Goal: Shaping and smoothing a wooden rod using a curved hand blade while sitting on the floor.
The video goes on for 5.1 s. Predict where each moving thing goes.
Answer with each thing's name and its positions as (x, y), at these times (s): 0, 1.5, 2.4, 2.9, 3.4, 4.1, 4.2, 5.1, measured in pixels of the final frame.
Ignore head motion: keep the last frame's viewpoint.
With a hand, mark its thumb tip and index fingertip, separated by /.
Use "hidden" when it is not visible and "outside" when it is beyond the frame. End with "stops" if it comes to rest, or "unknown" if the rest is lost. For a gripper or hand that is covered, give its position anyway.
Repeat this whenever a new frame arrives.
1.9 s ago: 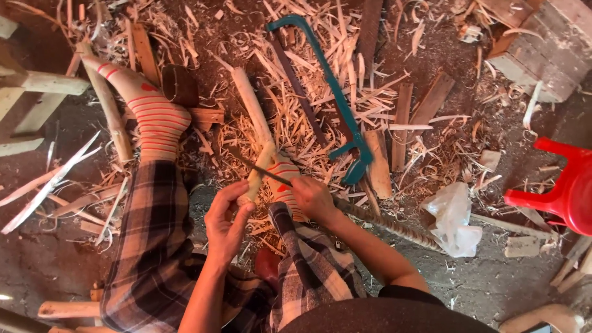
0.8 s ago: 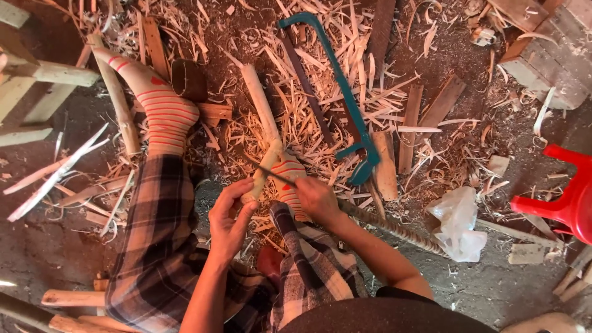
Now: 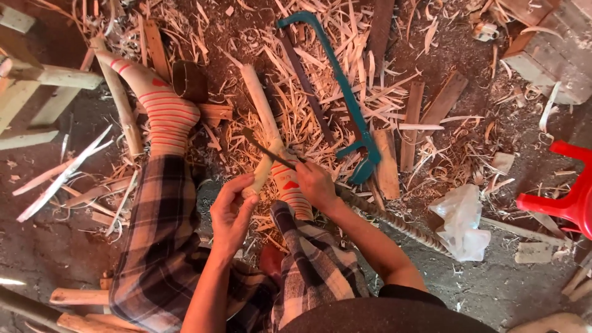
pale shaved wooden rod: (263, 169) (262, 170) (267, 171) (265, 171) (265, 172) (267, 172) (268, 173) (269, 191)
left hand: (259, 195)/(253, 178) (257, 196)/(250, 181) (265, 201)/(260, 185) (260, 200)/(256, 184) (262, 201)/(255, 184) (263, 204)/(258, 187) (263, 204)/(259, 186) (269, 174)/(267, 168)
right hand: (295, 168)/(298, 171) (295, 159)/(301, 165) (295, 175)/(298, 175) (295, 164)/(298, 170) (294, 160)/(301, 167) (298, 176)/(301, 179) (299, 165)/(303, 173) (279, 176)/(286, 167)

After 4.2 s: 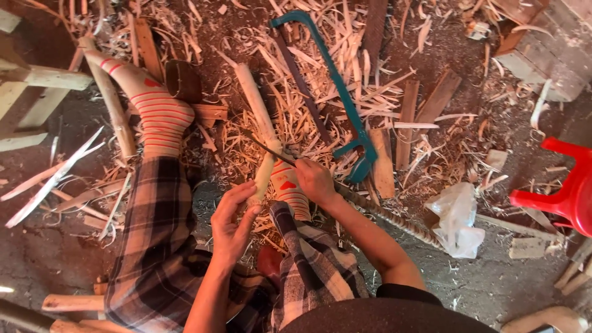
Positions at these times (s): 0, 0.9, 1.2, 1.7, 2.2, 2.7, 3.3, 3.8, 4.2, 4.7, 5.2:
pale shaved wooden rod: (265, 173) (266, 191) (245, 209) (199, 281) (200, 301) (203, 309) (202, 313) (204, 283) (202, 314) (210, 286) (211, 287)
curved blade with long handle: (277, 154) (267, 164) (249, 191) (214, 226) (209, 237) (211, 228) (210, 233) (207, 229) (209, 228) stops
left hand: (260, 205)/(256, 187) (266, 174)/(263, 167) (249, 197)/(252, 191) (200, 255)/(210, 238) (203, 281)/(207, 251) (201, 286)/(211, 256) (206, 298)/(206, 252) (198, 256)/(215, 230) (197, 308)/(213, 263) (205, 257)/(224, 235) (200, 264)/(212, 226)
right hand: (296, 164)/(300, 172) (276, 175)/(283, 167) (272, 210)/(275, 187) (241, 257)/(226, 180) (241, 264)/(218, 198) (240, 257)/(212, 197) (245, 260)/(215, 217) (237, 260)/(216, 184) (246, 258)/(218, 220) (245, 262)/(224, 182) (246, 260)/(220, 193)

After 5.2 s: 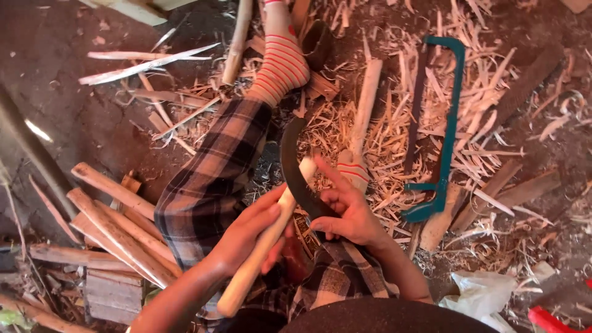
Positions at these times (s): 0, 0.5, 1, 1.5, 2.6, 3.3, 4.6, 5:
pale shaved wooden rod: (269, 237) (257, 261) (273, 233) (272, 239) (268, 252) (265, 260) (277, 224) (274, 244)
left hand: (275, 210)/(291, 183) (299, 222)/(314, 199) (286, 270)/(300, 236) (282, 214)/(296, 190) (272, 237)/(288, 209) (261, 262)/(282, 230) (282, 187)/(300, 184) (282, 214)/(297, 194)
right hand: (313, 230)/(317, 159) (311, 226)/(317, 159) (315, 230)/(311, 171) (316, 230)/(319, 160) (323, 227)/(313, 179) (320, 230)/(310, 180) (319, 222)/(323, 151) (321, 232)/(319, 173)

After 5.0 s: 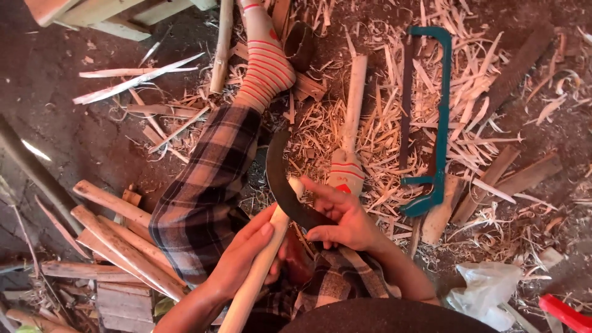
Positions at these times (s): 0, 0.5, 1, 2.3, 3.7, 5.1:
pale shaved wooden rod: (264, 256) (244, 272) (261, 256) (258, 278) (260, 260) (272, 250)
left hand: (269, 226)/(285, 202) (248, 239)/(268, 218) (267, 223)/(284, 198) (250, 268)/(274, 241) (265, 226)/(286, 206) (280, 210)/(297, 191)
right hand: (311, 240)/(305, 180) (310, 234)/(299, 178) (309, 241)/(304, 174) (312, 240)/(295, 197) (313, 242)/(302, 185) (312, 242)/(315, 161)

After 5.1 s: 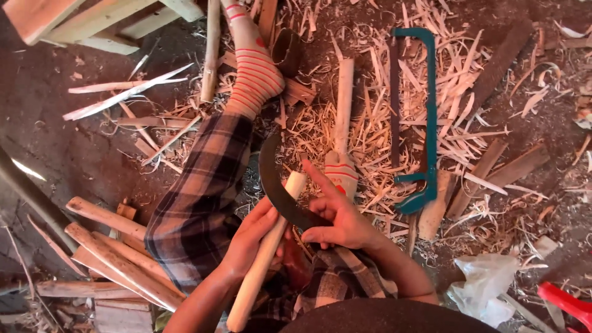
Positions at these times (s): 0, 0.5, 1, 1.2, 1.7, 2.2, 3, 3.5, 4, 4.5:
pale shaved wooden rod: (266, 250) (256, 271) (261, 244) (262, 254) (261, 275) (253, 270) (259, 253) (261, 262) (263, 252) (262, 259)
left hand: (273, 211)/(290, 191) (254, 262)/(273, 231) (271, 202)/(287, 204) (266, 220)/(288, 213) (251, 270)/(276, 244) (262, 237)/(278, 211) (262, 218)/(281, 201) (260, 232)/(277, 212) (268, 210)/(287, 196) (264, 227)/(285, 204)
right hand: (305, 241)/(306, 161) (307, 238)/(290, 196) (305, 236)/(308, 159) (307, 243)/(298, 176) (309, 235)/(289, 197) (309, 242)/(294, 191) (308, 241)/(297, 178) (308, 242)/(294, 191) (310, 237)/(298, 171) (309, 243)/(298, 188)

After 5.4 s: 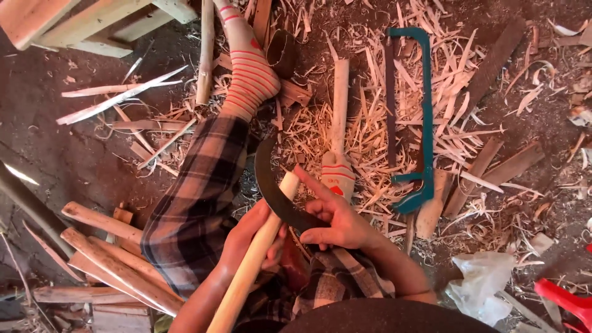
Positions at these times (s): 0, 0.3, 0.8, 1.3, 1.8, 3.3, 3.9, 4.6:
pale shaved wooden rod: (256, 253) (249, 272) (252, 243) (262, 162) (285, 169) (289, 166) (308, 166) (294, 206)
curved blade with long handle: (275, 199) (274, 200) (278, 192) (298, 167) (287, 176) (269, 198) (285, 189) (294, 196)
left hand: (264, 208)/(282, 209) (256, 231)/(276, 208) (248, 199)/(272, 183) (257, 174)/(256, 161) (272, 173)/(282, 174) (277, 190)/(285, 194) (284, 182)/(294, 186) (276, 218)/(292, 211)
right hand: (305, 242)/(297, 170) (307, 243)/(289, 196) (309, 230)/(295, 184) (315, 197)/(305, 170) (303, 197)/(296, 172) (289, 230)/(299, 160) (297, 227)/(321, 155) (309, 241)/(328, 160)

